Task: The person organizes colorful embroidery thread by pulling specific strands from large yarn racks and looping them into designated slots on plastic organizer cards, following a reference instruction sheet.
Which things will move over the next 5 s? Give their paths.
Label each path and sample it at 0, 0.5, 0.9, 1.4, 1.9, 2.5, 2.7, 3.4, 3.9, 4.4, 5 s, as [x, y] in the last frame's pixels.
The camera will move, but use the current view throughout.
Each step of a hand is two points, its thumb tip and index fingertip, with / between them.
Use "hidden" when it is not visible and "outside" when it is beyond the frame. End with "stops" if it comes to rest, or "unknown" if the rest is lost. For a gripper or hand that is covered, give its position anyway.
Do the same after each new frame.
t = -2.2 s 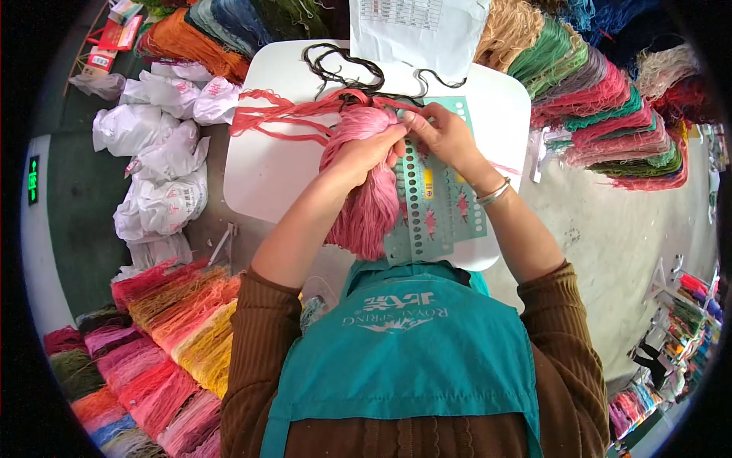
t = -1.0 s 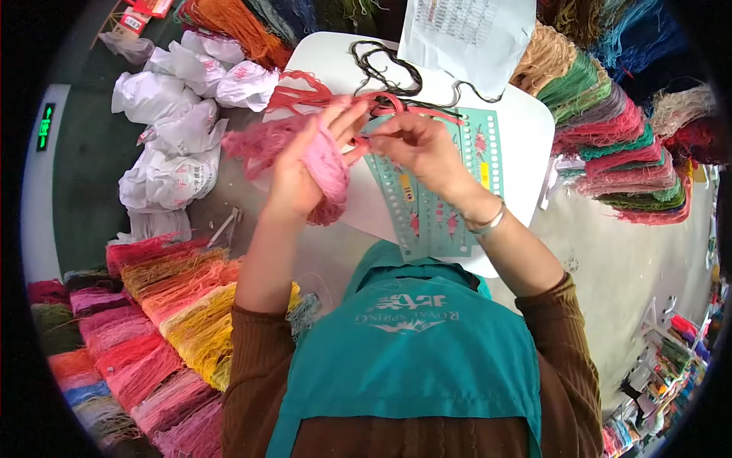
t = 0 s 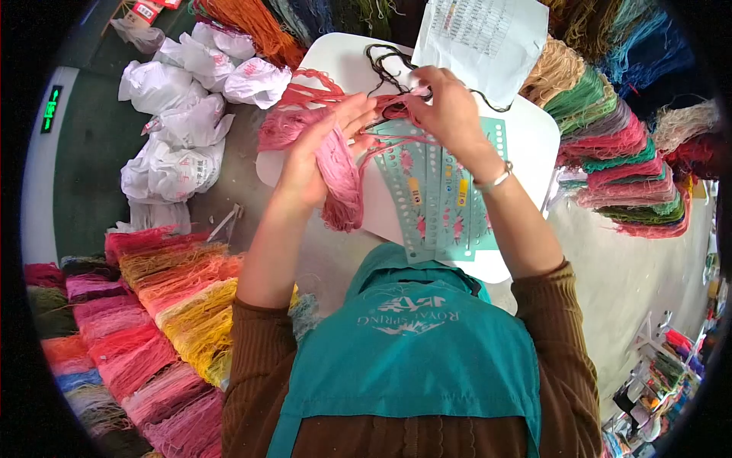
large pink thread skein: [329, 155] [343, 151] [346, 151] [314, 161] [191, 177] [270, 141] [349, 121] [368, 127] [367, 128] [363, 129] [360, 122]
green thread organizer card: [492, 143] [492, 143] [492, 143] [492, 143] [492, 143] [492, 143] [492, 143] [491, 190] [480, 195] stops
pink thread strand: hidden hidden hidden [386, 139] [470, 163] [579, 173] [577, 179] [535, 195] [531, 193] [530, 199] hidden
left hand: [330, 109]/[358, 95] [342, 119]/[375, 105] [345, 116]/[377, 104] [303, 119]/[325, 123] [131, 147]/[136, 146] [245, 81]/[286, 52] [420, 120]/[431, 114] [471, 135]/[467, 137] [465, 146]/[465, 144] [457, 141]/[454, 146] [468, 145]/[462, 150]
right hand: [416, 95]/[421, 87] [373, 120]/[375, 116] [362, 124]/[359, 123] [413, 115]/[404, 120] [700, 260]/[698, 258] [608, 177]/[608, 158] [510, 155]/[504, 127] [486, 137]/[484, 138] [477, 147]/[478, 147] [464, 148]/[472, 144] [472, 138]/[470, 135]

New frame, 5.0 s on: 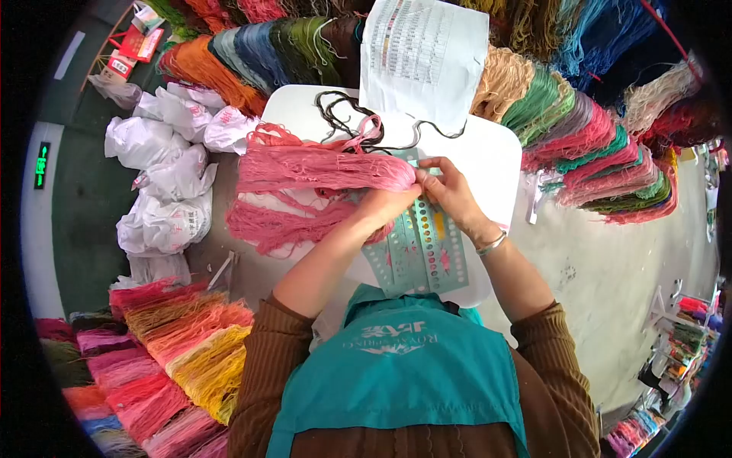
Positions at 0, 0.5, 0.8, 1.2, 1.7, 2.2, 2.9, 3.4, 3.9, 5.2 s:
large pink thread skein: [315, 177] [208, 187] [164, 214] [156, 254] [242, 332] [316, 404] [256, 369] [247, 443] outside outside
green thread organizer card: [382, 254] [382, 254] [382, 254] [366, 227] [379, 224] stops
green thread organizer card: [409, 238] [409, 238] [409, 238] [408, 222] [417, 222] [417, 222] hidden hidden hidden hidden
left hand: [420, 181]/[416, 187] [157, 156]/[154, 175] [100, 187]/[103, 178] [85, 255]/[86, 250] [215, 329]/[224, 322] [339, 422]/[339, 421] [350, 436]/[342, 428] outside outside outside
right hand: [422, 175]/[423, 170] [423, 181]/[428, 168] [410, 195]/[417, 170] [370, 229]/[360, 190] [298, 317]/[260, 280] [311, 392]/[303, 392] [183, 272]/[180, 277] [194, 305]/[183, 309] [204, 378]/[197, 376] outside

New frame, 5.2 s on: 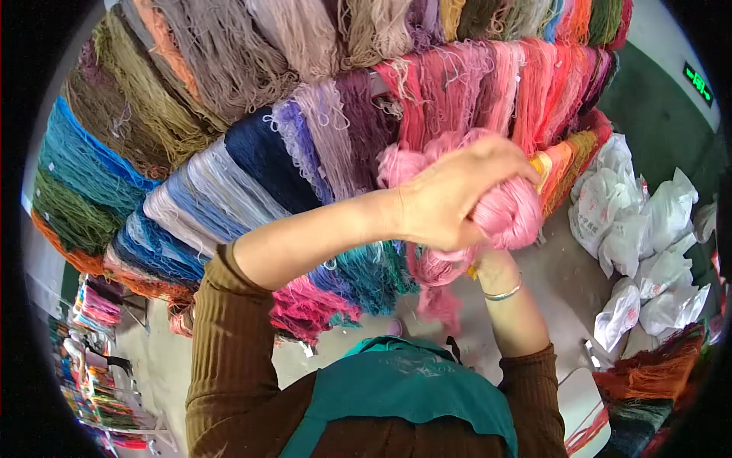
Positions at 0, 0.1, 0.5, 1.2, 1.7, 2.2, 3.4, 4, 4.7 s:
large pink thread skein: [492, 212] [489, 205] [496, 117] [361, 94] [400, 111] [415, 136] [414, 145] [409, 129] [416, 143]
dark purple thread skein: [366, 120] [366, 120] [373, 155] [334, 170] [322, 138] stops
pale mauve thread skein: [329, 137] [329, 137] [341, 172] [302, 188] [288, 144] stops
left hand: [492, 232]/[536, 183] [474, 185]/[508, 132] [353, 98]/[350, 73] [286, 127]/[280, 105] [338, 64]/[355, 39] [369, 91]/[376, 84] [379, 149]/[369, 144] [359, 179]/[363, 179] [372, 165]/[369, 163]
right hand: [427, 207]/[450, 168] [440, 192]/[460, 153] [462, 144]/[468, 100] [341, 68]/[347, 55] [379, 60]/[372, 51] [394, 59]/[379, 48] [385, 61]/[380, 53] [382, 50]/[380, 42] [371, 59]/[370, 57]

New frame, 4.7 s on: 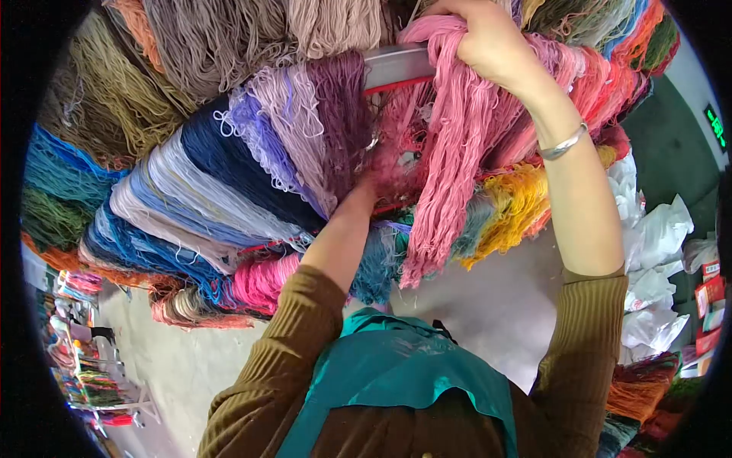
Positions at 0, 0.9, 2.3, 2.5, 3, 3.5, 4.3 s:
large pink thread skein: [452, 137] [445, 171] [454, 152] [427, 146] [448, 172] [439, 157] [406, 174]
left hand: [386, 147]/[381, 144] [391, 186]/[386, 183] [434, 123]/[478, 125] [437, 163]/[472, 158] [405, 271]/[453, 216] [379, 315]/[383, 290] [295, 287]/[305, 250]
right hand: [438, 31]/[432, 27] [428, 47]/[434, 43] [415, 320]/[427, 311] [438, 283]/[445, 272] [442, 126]/[441, 106] [437, 142]/[432, 133] [416, 112]/[425, 104]

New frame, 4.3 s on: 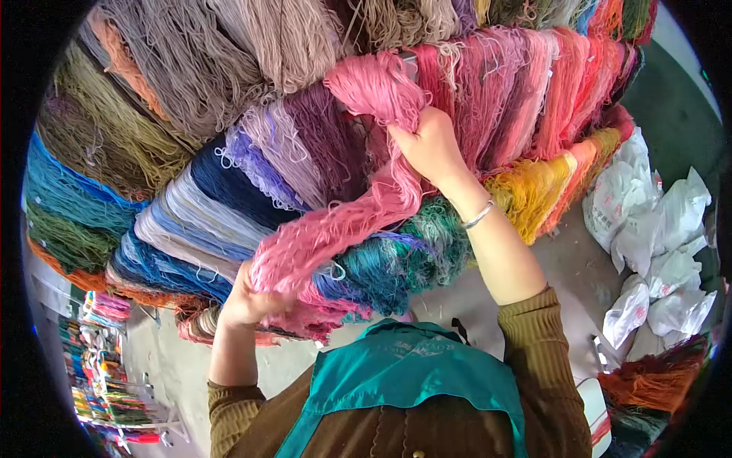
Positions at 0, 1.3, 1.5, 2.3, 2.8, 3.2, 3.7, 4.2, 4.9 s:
large pink thread skein: [383, 183] [414, 129] [409, 132] [411, 100] [412, 110] [417, 112] [423, 105] [433, 116] [433, 116]
dark purple thread skein: [326, 137] [326, 137] [326, 137] [326, 137] [326, 137] [326, 137] [345, 150] [361, 141] [374, 166]
pale mauve thread skein: [282, 151] [282, 151] [282, 151] [282, 151] [282, 151] [282, 151] [316, 184] [330, 187] [339, 200]
left hand: [291, 291]/[302, 260] [407, 189]/[405, 167] [402, 189]/[406, 177] [407, 174]/[411, 167] [420, 192]/[422, 189] [404, 211]/[408, 208] [312, 112]/[308, 81] [321, 104]/[324, 76] [372, 85]/[371, 45]
right hand: [388, 126]/[398, 116] [410, 112]/[421, 106] [409, 112]/[421, 106] [402, 142]/[417, 111] [425, 183]/[428, 180] [425, 191]/[427, 189] [418, 192]/[424, 190] [392, 123]/[395, 111] [406, 119]/[395, 122]

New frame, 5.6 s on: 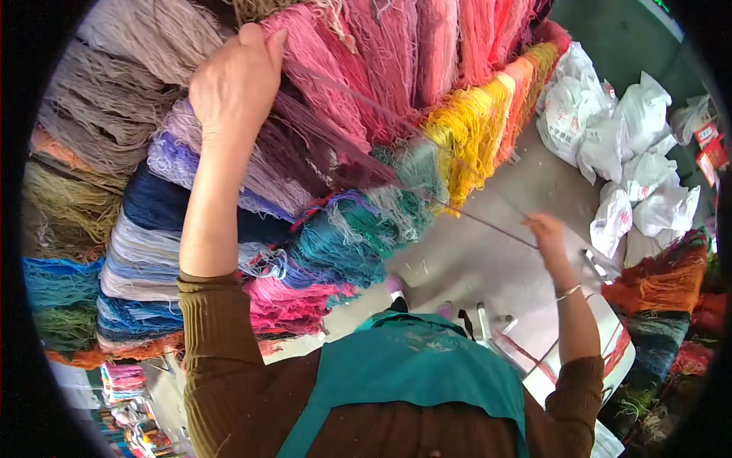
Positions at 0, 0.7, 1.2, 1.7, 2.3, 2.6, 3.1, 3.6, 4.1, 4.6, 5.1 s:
dark purple thread strand: [480, 220] [530, 248] [573, 275] [523, 352] [563, 365] [556, 361] [553, 357] [552, 365] [555, 364] [566, 358] [585, 392]
dark purple thread skein: [315, 149] [287, 141] [287, 141] [287, 141] hidden hidden hidden hidden hidden hidden hidden
left hand: [282, 34]/[250, 47] [393, 160]/[410, 122] [450, 223]/[477, 200] [533, 340]/[516, 351] [578, 335]/[574, 348] [560, 347]/[553, 356] [561, 339]/[552, 350] [561, 347]/[556, 353] [562, 347]/[558, 353] [575, 349]/[571, 353] [587, 394]/[580, 400]
right hand: [531, 222]/[528, 219] [633, 233]/[633, 228] [592, 246]/[588, 247] [514, 363]/[508, 360] [562, 455]/outside [579, 454]/outside [584, 455]/outside [583, 455]/outside [581, 456]/outside [581, 453]/outside [579, 399]/[580, 392]

